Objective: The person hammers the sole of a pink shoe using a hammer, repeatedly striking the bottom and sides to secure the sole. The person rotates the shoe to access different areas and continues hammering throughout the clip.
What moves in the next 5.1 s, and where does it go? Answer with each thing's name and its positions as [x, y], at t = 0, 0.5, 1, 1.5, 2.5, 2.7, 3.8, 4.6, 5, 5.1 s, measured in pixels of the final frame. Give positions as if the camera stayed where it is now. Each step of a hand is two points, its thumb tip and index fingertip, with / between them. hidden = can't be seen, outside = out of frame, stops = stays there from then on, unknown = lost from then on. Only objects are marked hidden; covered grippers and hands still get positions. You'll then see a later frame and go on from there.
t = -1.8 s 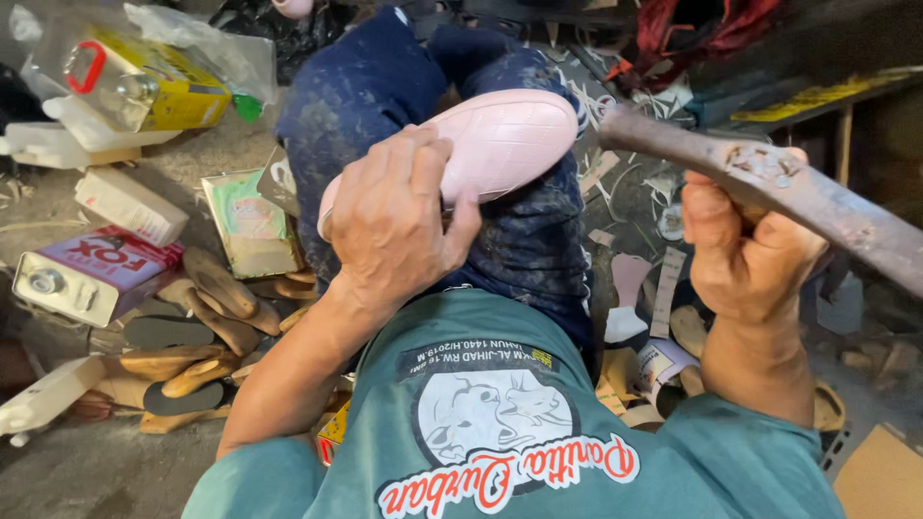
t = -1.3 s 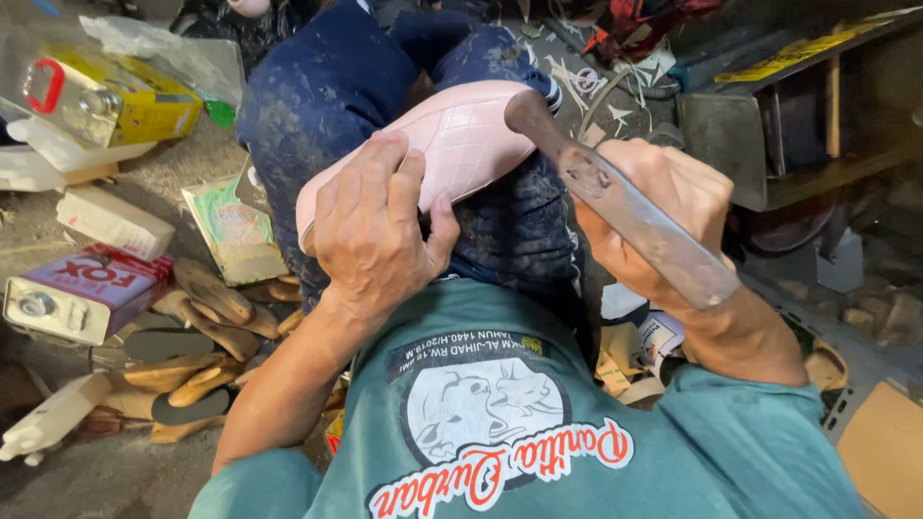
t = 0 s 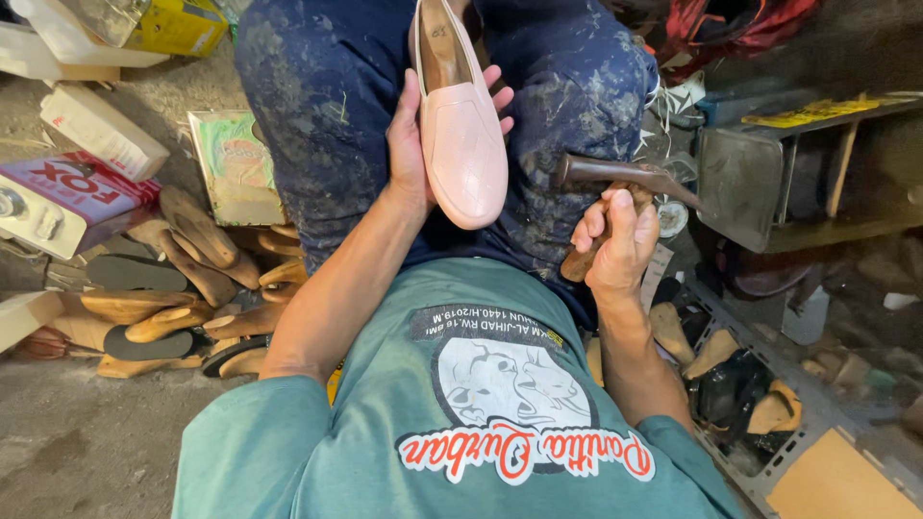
pink shoe on a wooden last: [456, 104] [451, 97] [473, 132] [539, 134] [522, 159] [528, 160] [526, 160] [528, 207] [510, 227] [511, 231]
cobbler's hammer with wooden handle: [623, 190] [624, 185] [620, 187] [714, 202] [791, 175] [795, 163] [782, 163] [749, 131] [701, 246] [735, 300]
left hand: [409, 82]/[487, 72] [404, 77]/[481, 77] [414, 131]/[505, 155] [562, 172]/[547, 92] [586, 184]/[567, 146] [592, 179]/[570, 150] [578, 185]/[568, 148] [556, 223]/[559, 183] [548, 260]/[543, 215] [546, 264]/[545, 215]
right hand: [626, 201]/[604, 208] [627, 196]/[608, 203] [622, 194]/[604, 205] [707, 211]/[681, 217] [705, 199]/[707, 189] [718, 184]/[706, 186] [679, 184]/[679, 166] [699, 152]/[699, 168] [663, 266]/[662, 234] [674, 301]/[688, 294]

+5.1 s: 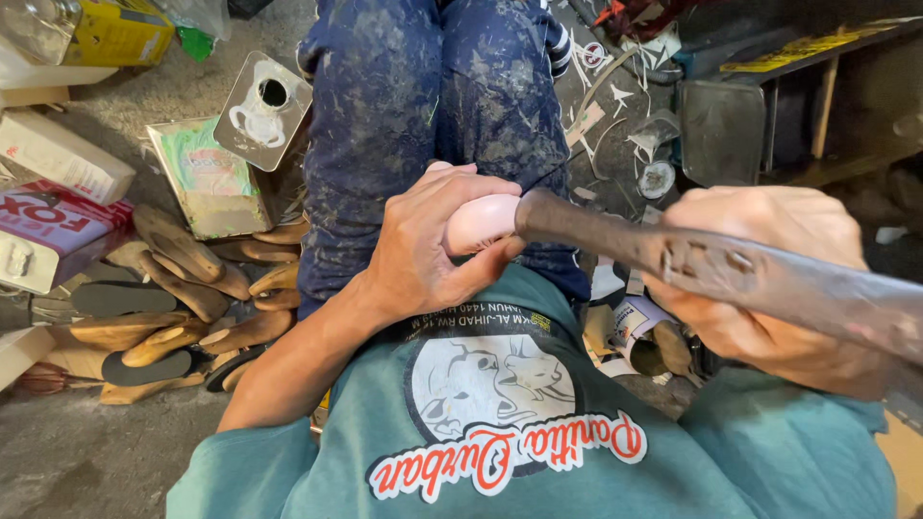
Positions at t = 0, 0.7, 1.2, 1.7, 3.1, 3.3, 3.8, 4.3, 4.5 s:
pink shoe on a wooden last: [477, 219] [470, 227] [457, 219] [451, 217] [407, 215] [408, 214] [411, 223] [396, 223] [382, 217]
cobbler's hammer with wooden handle: [714, 268] [616, 205] [607, 230] [589, 230] [541, 236] [623, 212] [617, 155] [572, 204] [523, 200]
left hand: [518, 250]/[512, 198] [508, 250]/[502, 209] [495, 242]/[490, 199] [492, 240]/[490, 196] [426, 255]/[427, 206] [425, 256]/[427, 209] [419, 256]/[419, 206] [396, 249]/[402, 198] [362, 247]/[384, 200]
right hand: [650, 277]/[667, 266] [594, 221]/[590, 203] [593, 244]/[582, 220] [584, 239]/[575, 225] [536, 250]/[536, 247] [561, 255]/[538, 244] [538, 217]/[535, 189] [509, 236]/[528, 235] [490, 228]/[482, 197]

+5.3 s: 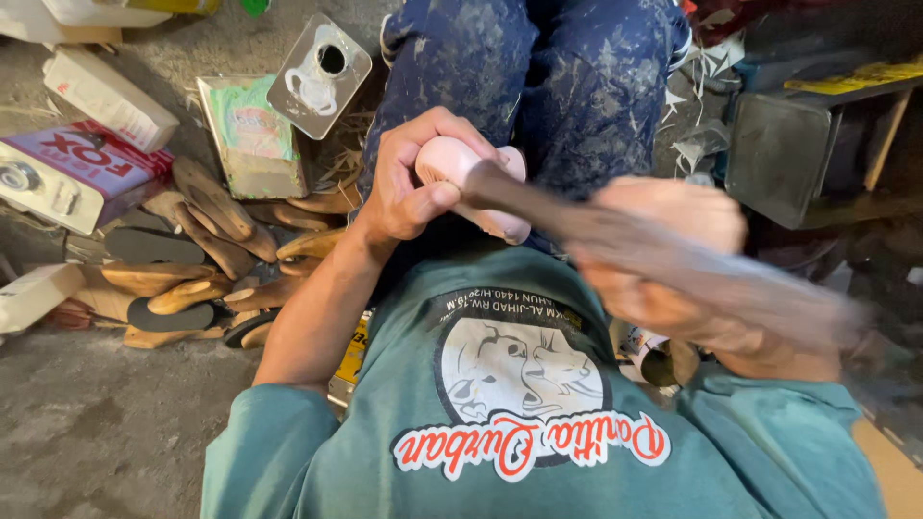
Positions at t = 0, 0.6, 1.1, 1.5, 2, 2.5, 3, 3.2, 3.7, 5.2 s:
pink shoe on a wooden last: [464, 180] [471, 176] [471, 193] [475, 197] [465, 212] [410, 259] [514, 184] [519, 171] [522, 116] [512, 66]
cobbler's hammer with wooden handle: [635, 248] [590, 230] [646, 223] [624, 237] [612, 231] [731, 198] [750, 197] [756, 187] [768, 212] hidden
left hand: [455, 197]/[487, 165] [455, 201]/[490, 172] [449, 207]/[485, 178] [448, 215]/[483, 174] [426, 216]/[461, 181] [430, 338]/[391, 216] [491, 226]/[513, 131] [491, 225]/[499, 118] [531, 170]/[503, 102] [453, 40]/[539, 6]
right hand: [583, 281]/[645, 312] [590, 230]/[583, 215] [576, 232]/[569, 220] [590, 232]/[603, 231] [586, 239]/[601, 221] [701, 208]/[690, 226] [720, 203]/[703, 228] [723, 196]/[710, 209] [718, 211]/[733, 193] outside

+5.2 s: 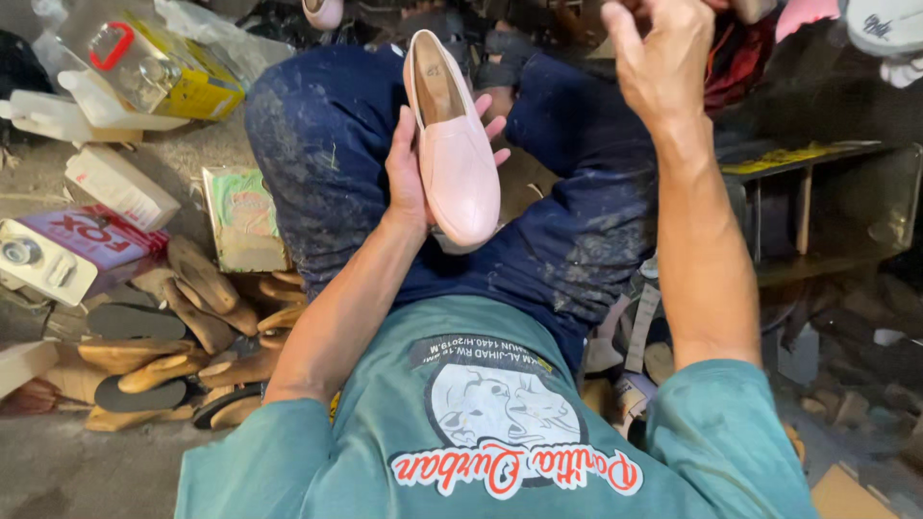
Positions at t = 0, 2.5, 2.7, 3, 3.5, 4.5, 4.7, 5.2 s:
pink shoe on a wooden last: [451, 141] [457, 132] [449, 141] [486, 127] stops
left hand: [401, 122]/[471, 99] [430, 121]/[447, 103] [422, 122]/[449, 113] [484, 101]/[487, 107] [486, 116]/[485, 119] [482, 126]/[493, 138] [478, 124]/[488, 131] [472, 123]/[484, 122]

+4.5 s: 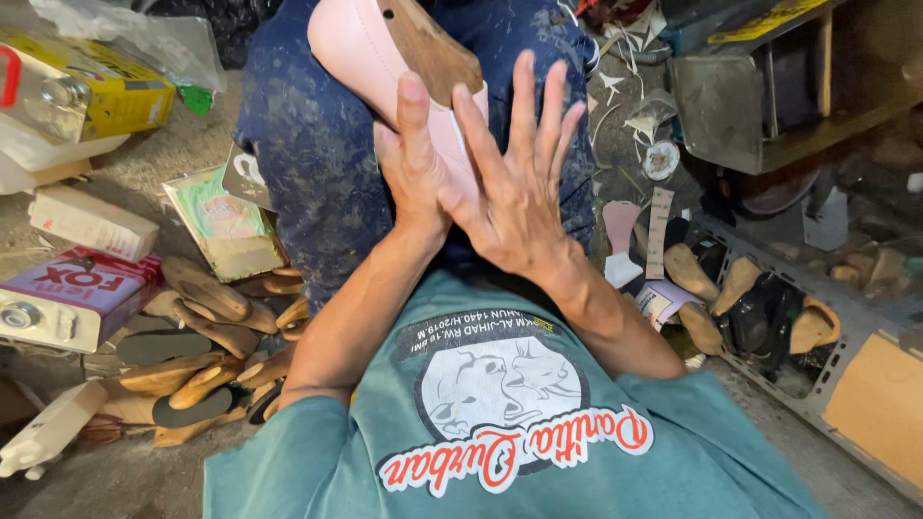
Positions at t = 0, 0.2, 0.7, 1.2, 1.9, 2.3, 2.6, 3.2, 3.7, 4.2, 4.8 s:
pink shoe on a wooden last: [418, 89] [414, 82] [414, 89] [407, 82] [413, 117] [420, 140] [423, 139] [449, 156] [397, 146] [409, 163] [420, 164]
cobbler's hammer with wooden handle: hidden hidden hidden hidden hidden hidden hidden hidden hidden outside [698, 207]
left hand: [412, 93]/[436, 95] [407, 92]/[429, 87] [399, 93]/[420, 78] [405, 93]/[436, 79] [363, 85]/[427, 65] [351, 93]/[444, 67] [354, 110]/[438, 71] [475, 212]/[413, 132] [454, 174]/[405, 112] [523, 163]/[427, 54] [524, 169]/[431, 57]
right hand: [445, 194]/[464, 100] [452, 203]/[467, 117] [456, 237]/[471, 147] [444, 176]/[450, 76] [590, 12]/[565, 22] [612, 78]/[579, 62] [617, 116]/[585, 103] [618, 107]/[580, 96] outside [676, 6]/outside [650, 217]/[657, 196]

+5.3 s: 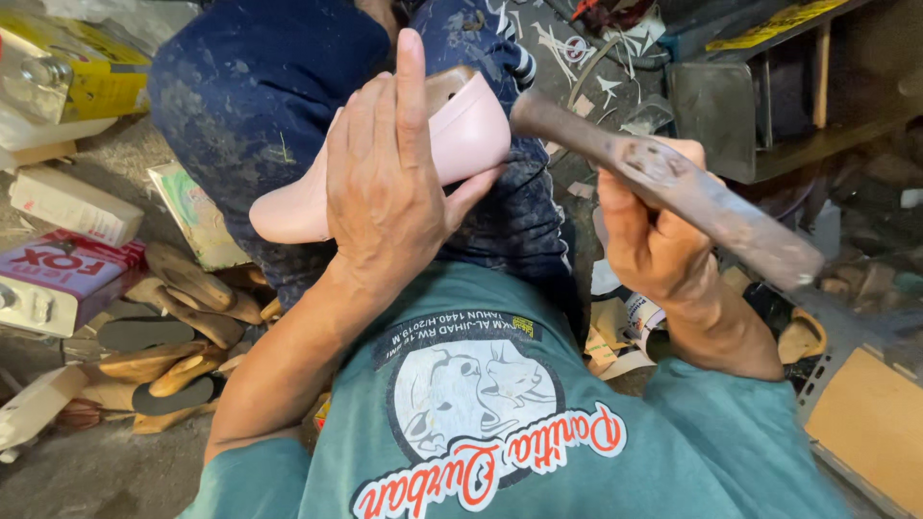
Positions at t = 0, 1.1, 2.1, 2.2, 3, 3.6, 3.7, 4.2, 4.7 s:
pink shoe on a wooden last: [389, 161] [432, 144] [357, 180] [352, 195] [302, 206] [247, 233] [257, 228] [269, 205] [294, 198]
cobbler's hammer with wooden handle: [656, 170] [608, 128] [617, 97] [619, 113] [498, 139] [528, 78] [534, 79] [505, 64] [501, 73]
left hand: [502, 168]/[405, 55] [496, 161]/[433, 51] [410, 216]/[329, 139] [406, 227]/[323, 152] [346, 241]/[265, 160] [177, 296]/[157, 177] [151, 262]/[142, 183] [124, 214]/[147, 156] [141, 199]/[167, 149]
right hand: [613, 190]/[626, 161] [574, 164]/[609, 114] [581, 140]/[563, 155] [579, 161]/[566, 192] [474, 199]/[489, 194] [518, 104]/[509, 122] [525, 106]/[512, 130] [491, 98]/[485, 111] [493, 105]/[476, 115]

